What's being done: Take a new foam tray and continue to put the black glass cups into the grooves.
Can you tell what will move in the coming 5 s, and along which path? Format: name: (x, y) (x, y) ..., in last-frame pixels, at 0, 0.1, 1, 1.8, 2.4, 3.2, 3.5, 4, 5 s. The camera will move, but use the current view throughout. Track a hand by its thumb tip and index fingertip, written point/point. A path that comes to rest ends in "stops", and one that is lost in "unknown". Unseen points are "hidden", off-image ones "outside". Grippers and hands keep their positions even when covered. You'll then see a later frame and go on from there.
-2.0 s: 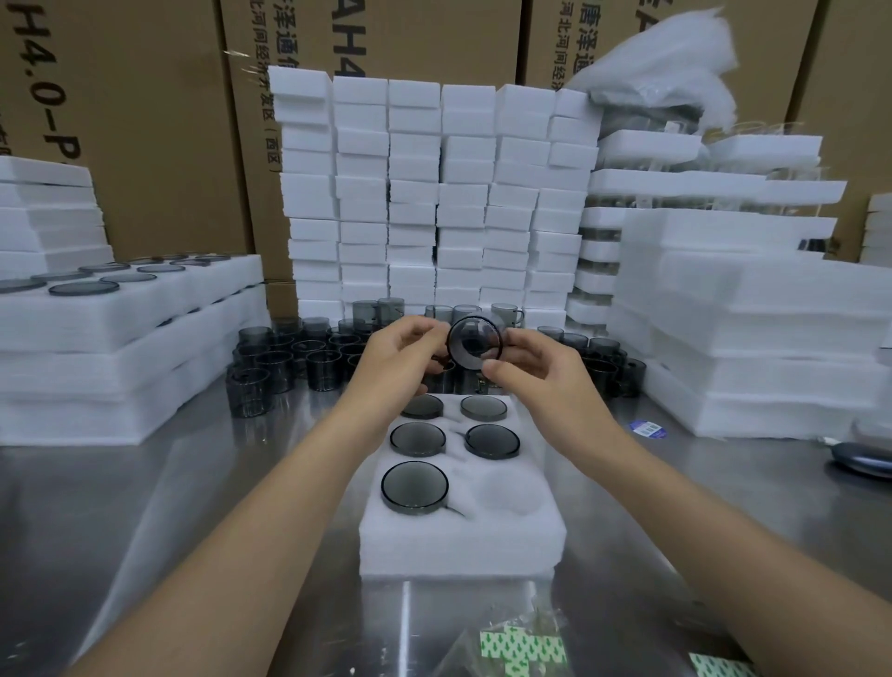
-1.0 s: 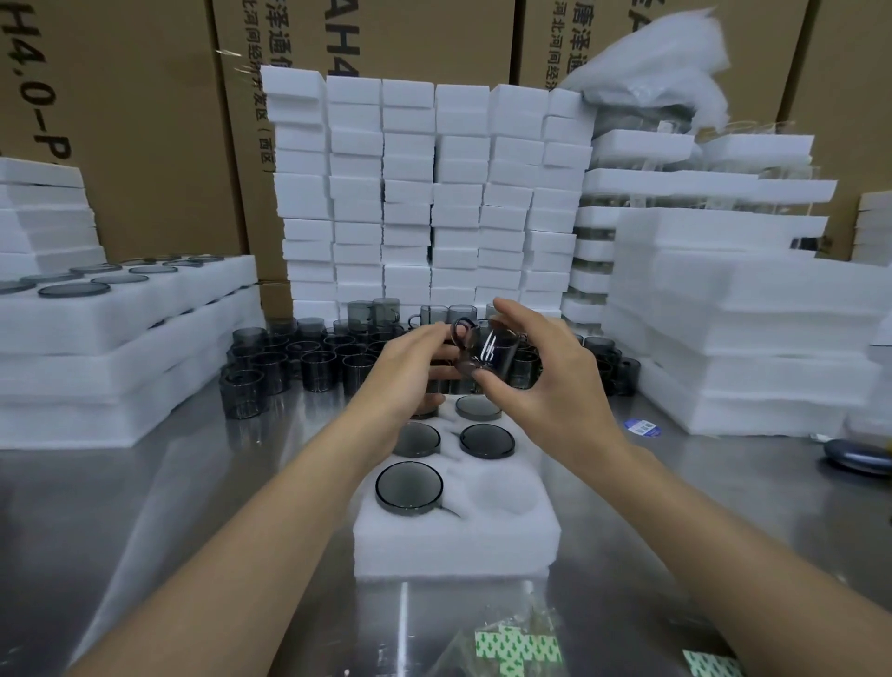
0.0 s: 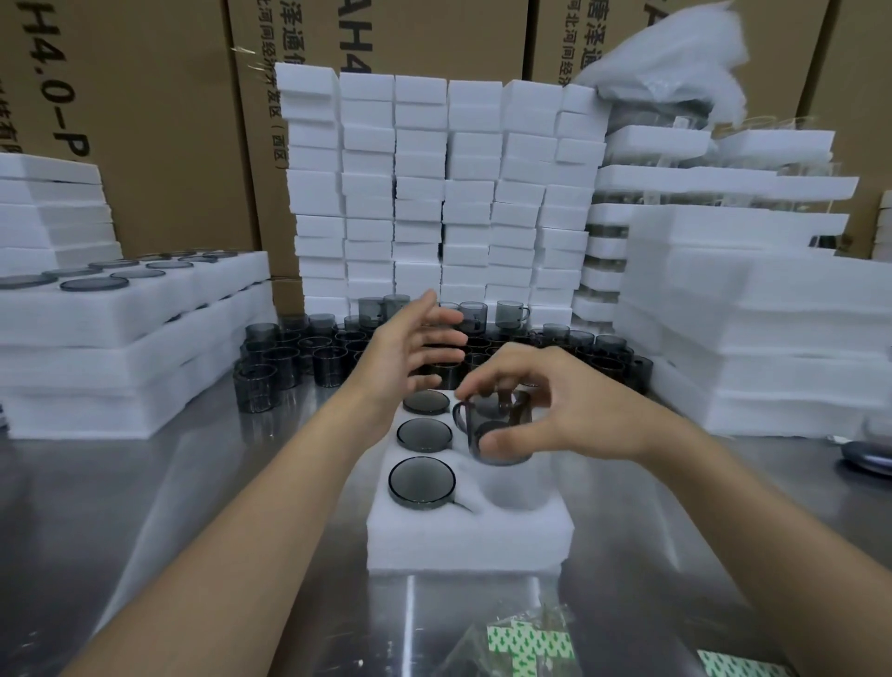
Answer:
smoky black glass cup: (498, 427) (500, 446) (509, 470) (508, 477) stops
smoky black glass cup: hidden hidden hidden hidden hidden (631, 379) (631, 379) (621, 380) (542, 409)
left hand: (432, 294)/(463, 323) (427, 294)/(456, 320) (431, 300)/(460, 321) (452, 320)/(471, 331) (459, 327)/(476, 336) (433, 380)/(442, 389) (435, 381)/(443, 390) (435, 384)/(443, 392) (452, 411)/(428, 387)
right hand: (480, 446)/(462, 396) (485, 469)/(463, 421) (498, 477)/(472, 441) (511, 517)/(476, 465) (518, 503)/(492, 464) (617, 399)/(622, 365) (605, 400)/(616, 356) (601, 389)/(625, 390) (533, 397)/(561, 403)

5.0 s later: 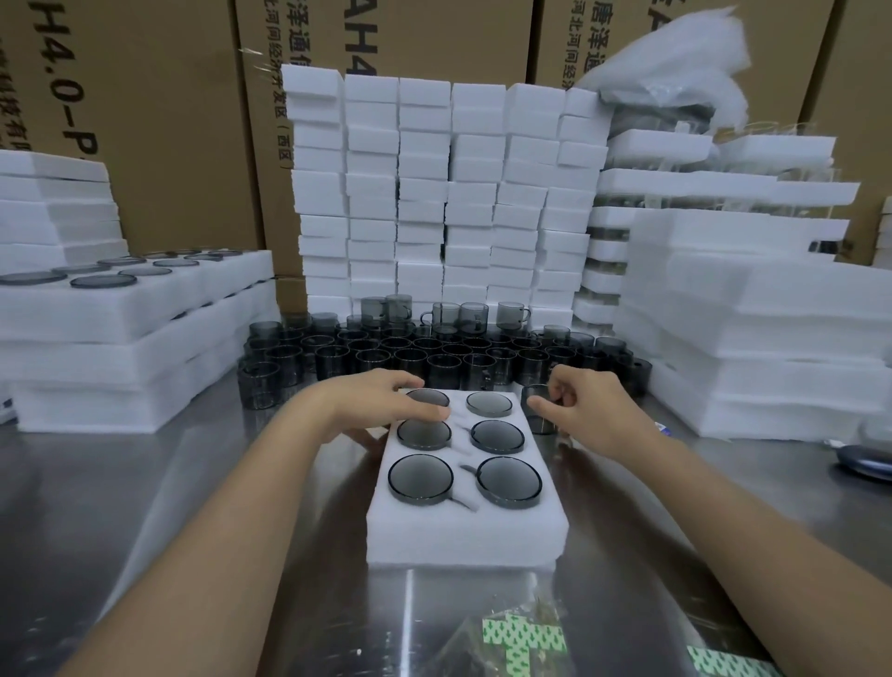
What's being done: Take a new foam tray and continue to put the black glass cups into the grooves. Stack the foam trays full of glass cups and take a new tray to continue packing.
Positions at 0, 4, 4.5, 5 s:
white foam tray with six grooves: (466, 496) hidden hidden (196, 239)

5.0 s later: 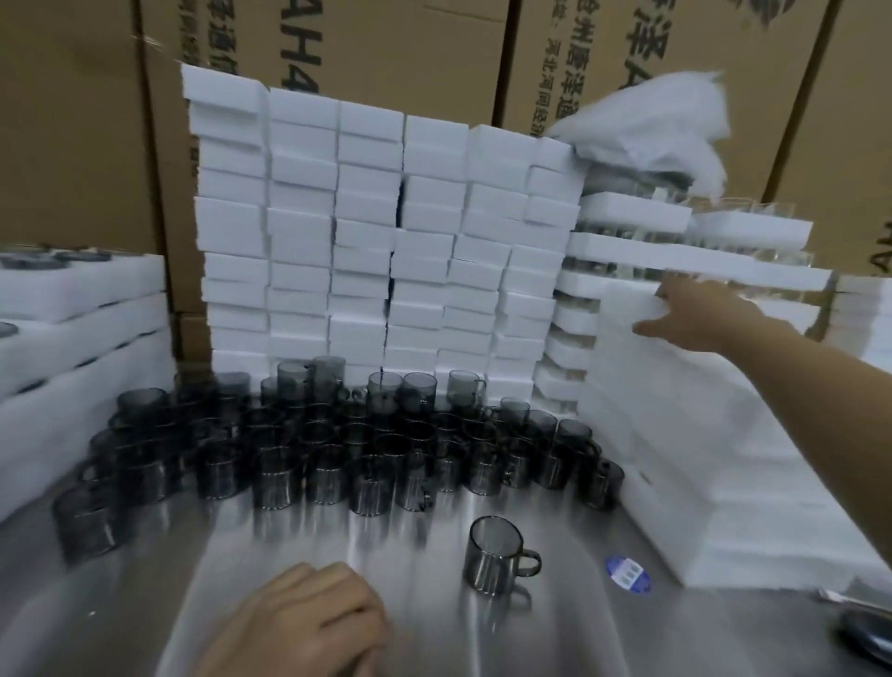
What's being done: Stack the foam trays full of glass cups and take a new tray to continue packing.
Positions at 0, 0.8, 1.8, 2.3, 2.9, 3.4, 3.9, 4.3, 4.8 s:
smoky black glass cup: (495, 556) (495, 556) (494, 551) (405, 571) (371, 614) (386, 607) (383, 627) (372, 613) (382, 559)
white foam tray with six grooves: (704, 310) (288, 642) outside outside stops
left hand: (381, 640)/(379, 656) (236, 520)/(251, 548) (306, 619)/(337, 540) (335, 598)/(344, 515) (338, 660)/(358, 549) outside/(371, 541) outside/(386, 578) (347, 660)/(367, 524) (334, 605)/(354, 513)
right hand: (635, 324)/(663, 300) outside (465, 563)/(507, 567) (370, 627)/(426, 565) outside/(390, 587) (390, 613)/(394, 614) (421, 580)/(447, 627) (388, 622)/(423, 616) (375, 624)/(405, 536)

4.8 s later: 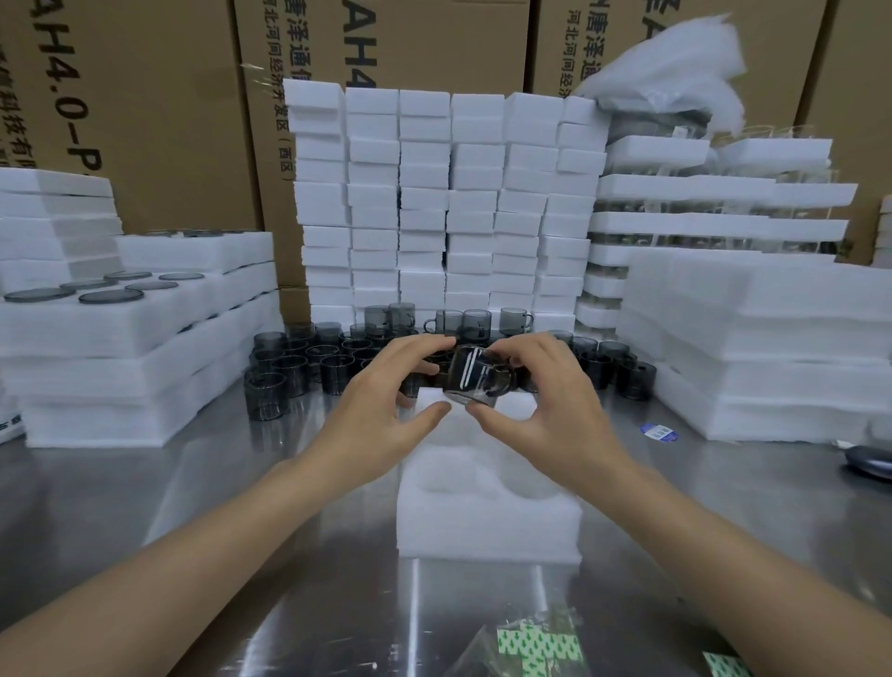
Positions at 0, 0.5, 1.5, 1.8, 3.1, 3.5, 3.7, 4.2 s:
smoky black glass cup: (472, 371) (485, 399) (483, 392) (441, 372) (443, 407) (439, 414) stops
white foam tray with six grooves: (488, 480) (488, 480) (488, 480) (488, 480) (492, 506) stops
left hand: (444, 405)/(453, 340) (453, 375)/(474, 390) (459, 375)/(467, 363) (447, 373)/(439, 332) (439, 403)/(443, 359) (433, 412)/(441, 382) (434, 412)/(443, 394) (296, 381)/(287, 350)
right hand: (473, 404)/(486, 356) (462, 421)/(469, 365) (462, 423)/(473, 368) (468, 416)/(476, 337) (484, 435)/(467, 415) (483, 432)/(463, 406) (483, 432)/(466, 426) (484, 435)/(466, 429)

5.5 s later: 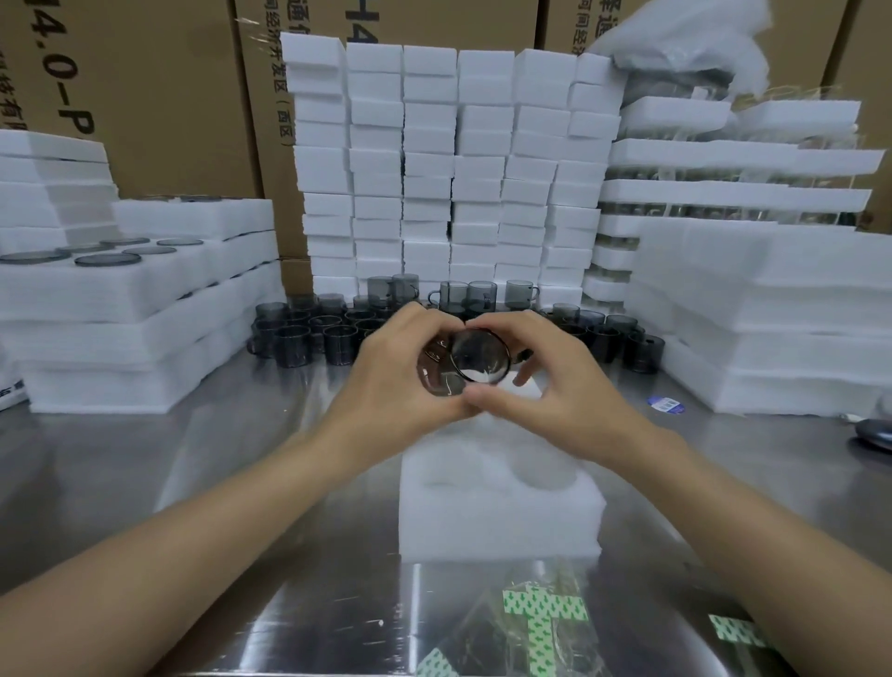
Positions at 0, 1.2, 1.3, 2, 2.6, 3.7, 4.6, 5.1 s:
smoky black glass cup: (471, 359) (475, 338) (481, 339) (482, 353) (483, 350) (507, 334) (494, 346) (523, 343)
left hand: (488, 395)/(467, 340) (469, 352)/(457, 294) (464, 342)/(463, 303) (439, 331)/(428, 379) (446, 334)/(438, 357) (458, 360)/(463, 298) (472, 343)/(475, 315) (424, 338)/(436, 322)
right hand: (474, 383)/(471, 330) (477, 384)/(483, 303) (477, 375)/(483, 313) (521, 321)/(505, 393) (512, 322)/(491, 354) (491, 362)/(502, 307) (471, 376)/(498, 302) (493, 365)/(504, 310)

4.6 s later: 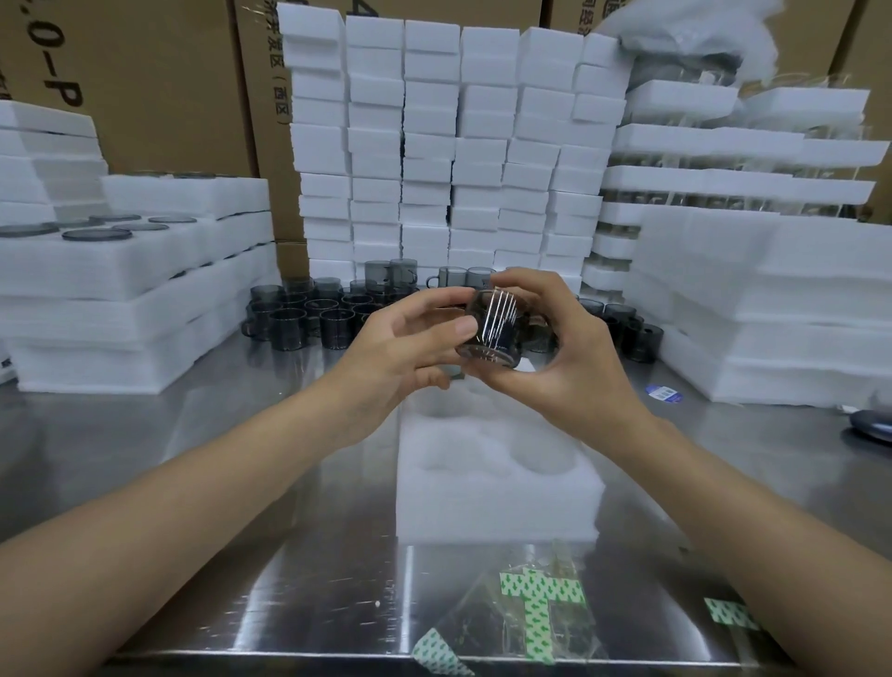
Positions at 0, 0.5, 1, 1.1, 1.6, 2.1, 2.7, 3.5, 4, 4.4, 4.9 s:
smoky black glass cup: (495, 328) (524, 327) (508, 358) (506, 357) (510, 367) (505, 369) (510, 363) stops
smoky black glass cup: hidden hidden (378, 330) (378, 330) (378, 330) (378, 330) (379, 323) (380, 314) (475, 328) (480, 313) (487, 282)
left hand: (472, 325)/(476, 298) (422, 321)/(435, 305) (446, 400)/(456, 341) (431, 403)/(457, 340) (429, 400)/(459, 340) (436, 397)/(462, 344) (404, 342)/(424, 314) (399, 326)/(389, 323) (481, 357)/(482, 293) (473, 330)/(473, 269) (466, 317)/(472, 243)
right hand: (471, 359)/(499, 285) (492, 349)/(505, 294) (507, 359)/(483, 336) (510, 362)/(488, 329) (501, 362)/(485, 354) (487, 381)/(477, 346) (524, 347)/(508, 350) (528, 352)/(521, 347) (507, 346)/(497, 317) (504, 332)/(512, 324) (509, 322)/(521, 316)

